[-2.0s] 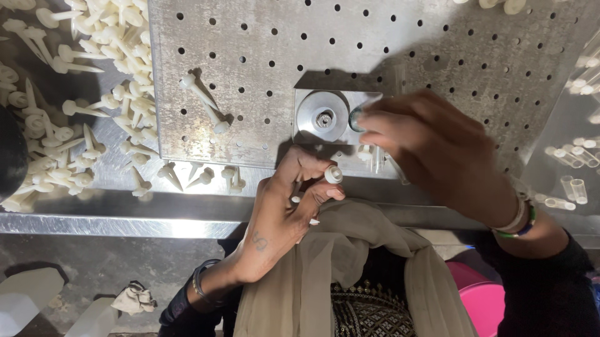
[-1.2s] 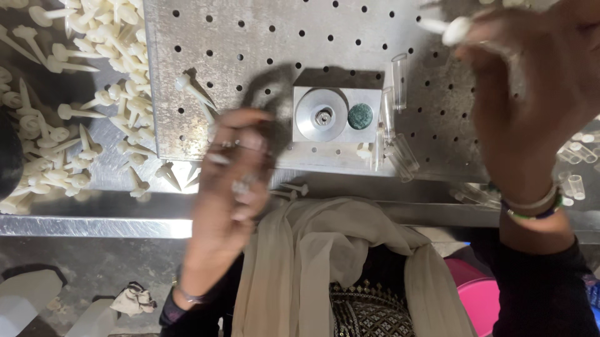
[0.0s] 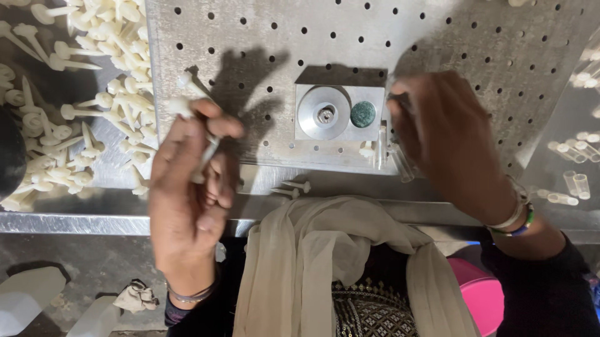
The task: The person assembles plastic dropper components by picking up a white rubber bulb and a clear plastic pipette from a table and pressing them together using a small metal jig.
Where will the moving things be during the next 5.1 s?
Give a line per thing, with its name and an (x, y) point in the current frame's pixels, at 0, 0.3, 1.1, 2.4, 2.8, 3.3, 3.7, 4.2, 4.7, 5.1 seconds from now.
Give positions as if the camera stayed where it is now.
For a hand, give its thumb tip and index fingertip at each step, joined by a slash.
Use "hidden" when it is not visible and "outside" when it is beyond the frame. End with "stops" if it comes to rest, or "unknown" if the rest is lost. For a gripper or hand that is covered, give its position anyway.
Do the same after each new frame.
white plastic spike: (182, 110) (279, 147) (346, 163) hidden hidden hidden hidden hidden hidden hidden
clear plastic tube: (392, 89) (364, 116) (351, 157) hidden hidden hidden hidden hidden hidden hidden
handful of white plastic spikes: hidden hidden hidden hidden (82, 50) (83, 95) (255, 181) (314, 203) (322, 200) (288, 197)
white plastic spike: hidden hidden hidden hidden hidden hidden (280, 143) (335, 169) (334, 160) outside
clear plastic tube: hidden hidden hidden (449, 72) (449, 72) (419, 97) (363, 112) (350, 162) (346, 158) hidden
left hand: (187, 121)/(210, 114) (287, 160)/(291, 128) (316, 200)/(339, 165) (114, 63)/(53, 25) (114, 64)/(96, 56) (50, 73)/(65, 80) (249, 136)/(275, 132) (321, 164)/(344, 180) (325, 160)/(341, 165) (297, 171)/(308, 132)
right hand: (393, 104)/(404, 92) (377, 137)/(380, 124) (372, 164)/(362, 163) outside (454, 40)/(463, 29) (418, 93)/(428, 81) (373, 141)/(369, 116) (365, 174)/(361, 168) (371, 153)/(357, 155) (454, 14)/(430, 20)

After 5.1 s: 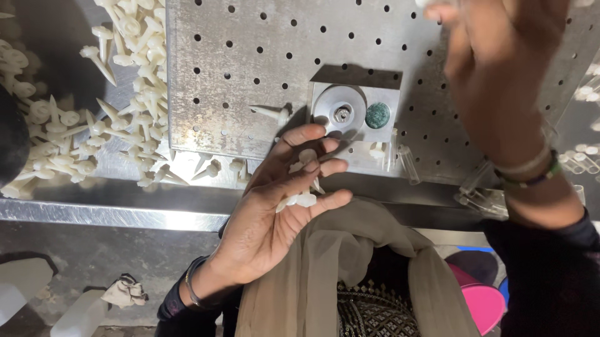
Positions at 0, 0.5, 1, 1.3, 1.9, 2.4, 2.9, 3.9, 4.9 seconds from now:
handful of white plastic spikes: (300, 195) (299, 209) (308, 190) (325, 211) (324, 218) (308, 192) (97, 115) (83, 32) (302, 190)
white plastic spike: (307, 157) (320, 152) (335, 166) (353, 165) (352, 170) (382, 80) hidden hidden hidden
clear plastic tube: (409, 165) (409, 165) (394, 117) (381, 115) (365, 166) (409, 77) hidden hidden hidden
clear plastic tube: (391, 150) (391, 150) (391, 150) (391, 150) (391, 150) (391, 150) (391, 150) (466, 73) (358, 158)
left hand: (311, 169)/(323, 130) (314, 161)/(337, 145) (346, 175)/(349, 149) (337, 180)/(346, 154) (324, 190)/(347, 159) (341, 184)/(346, 143) (132, 93)/(96, 71) (91, 30)/(66, 16) (320, 190)/(335, 173)
right hand: (476, 21)/(452, 26) (397, 160)/(415, 126) (399, 146)/(407, 133) (385, 144)/(387, 122) (384, 189)/(378, 175) (408, 111)/(406, 104) unknown

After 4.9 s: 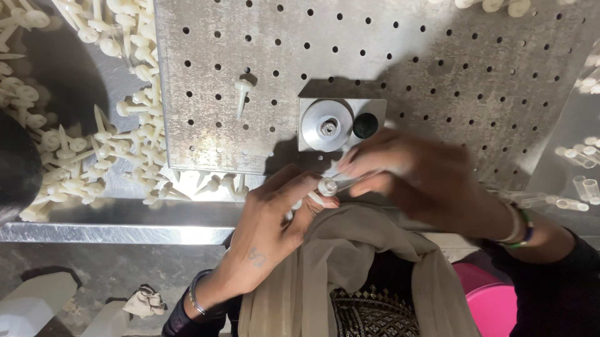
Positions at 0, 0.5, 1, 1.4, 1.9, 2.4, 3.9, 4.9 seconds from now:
handful of white plastic spikes: (296, 204) (295, 199) (187, 146) (108, 146) (99, 140) (115, 143) (337, 191) (335, 197)
clear plastic tube: hidden hidden hidden hidden hidden hidden (373, 120) (352, 163)
left hand: (314, 202)/(327, 185) (314, 194)/(328, 165) (148, 122)/(180, 107) (77, 122)/(92, 119) (75, 117)/(86, 96) (83, 119)/(94, 100) (325, 189)/(342, 159) (322, 191)/(329, 160)
right hand: (368, 166)/(360, 164) (363, 147)/(347, 150) outside outside outside (591, 59)/outside (374, 144)/(375, 121) (376, 150)/(362, 151)

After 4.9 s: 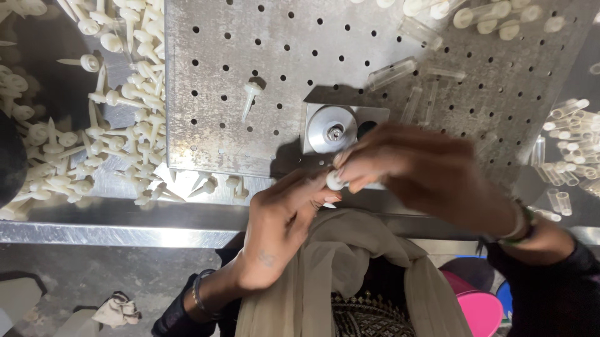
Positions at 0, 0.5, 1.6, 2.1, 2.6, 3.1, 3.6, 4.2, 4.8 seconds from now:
handful of white plastic spikes: (327, 204) (279, 185) (296, 194) (295, 195) (288, 193) hidden hidden hidden hidden
white plastic spike: hidden (296, 173) (335, 175) (342, 177) (331, 155) hidden hidden hidden hidden
clear plastic tube: (422, 34) hidden (366, 130) (354, 171) (349, 151) hidden hidden hidden hidden
white plastic spike: hidden hidden hidden hidden hidden (307, 189) (322, 171) (337, 177) (288, 27)
clear plastic tube: (392, 74) (392, 74) (392, 74) (392, 74) (392, 74) (392, 74) (383, 74) (345, 170) (305, 30)
left hand: (314, 197)/(324, 166) (309, 179)/(318, 171) (336, 187)/(328, 161) (336, 188)/(341, 175) (317, 169)/(323, 181) (327, 199)/(337, 185) (323, 178)/(345, 159) (328, 191)/(337, 181) (209, 139)/(188, 116)

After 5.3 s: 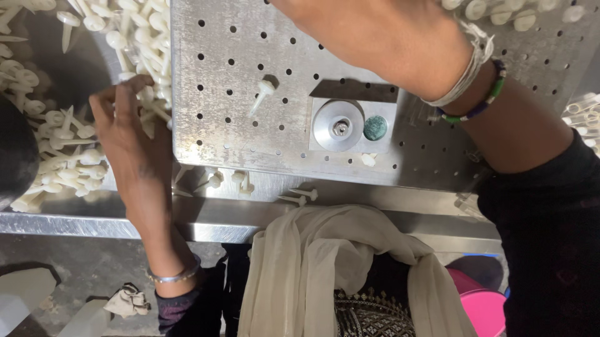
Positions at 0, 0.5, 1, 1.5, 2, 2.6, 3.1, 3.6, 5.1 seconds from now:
handful of white plastic spikes: (148, 101) (115, 112) (136, 129) (265, 177) (314, 188) (327, 196) (293, 184) hidden hidden
white plastic spike: hidden hidden hidden hidden (323, 171) (341, 180) (308, 164) hidden hidden
clear plastic tube: hidden hidden (464, 48) (445, 49) (383, 125) (352, 177) (322, 160) hidden hidden
left hand: (164, 115)/(133, 78) (81, 94)/(112, 89) (98, 93)/(119, 74) (268, 146)/(288, 122) (332, 184)/(333, 165) (317, 205)/(340, 160) (289, 188)/(295, 157) (202, 226)/(222, 211) (354, 266)/(397, 256)

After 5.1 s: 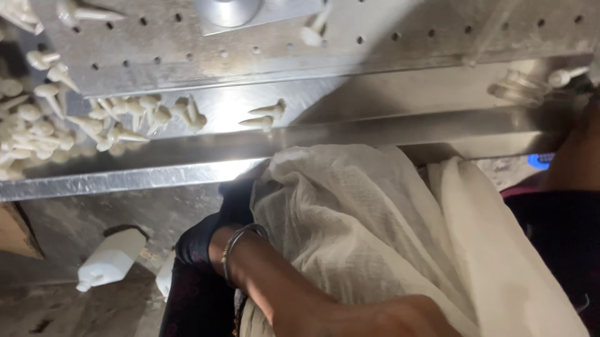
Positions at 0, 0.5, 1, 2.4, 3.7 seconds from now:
left hand: (330, 204)/(390, 182) (260, 229)/(333, 200) (95, 210)/(84, 194) outside/(14, 172) outside

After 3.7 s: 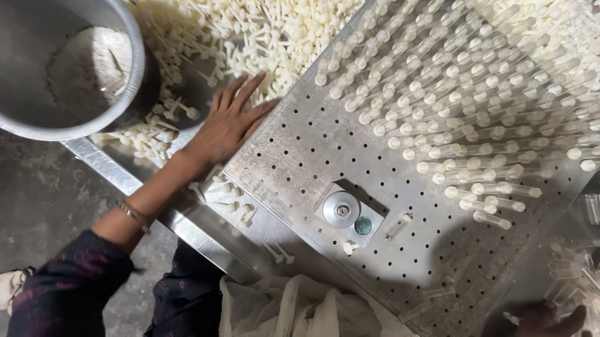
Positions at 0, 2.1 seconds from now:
right hand: (553, 302)/(585, 304) (520, 318)/(527, 304)

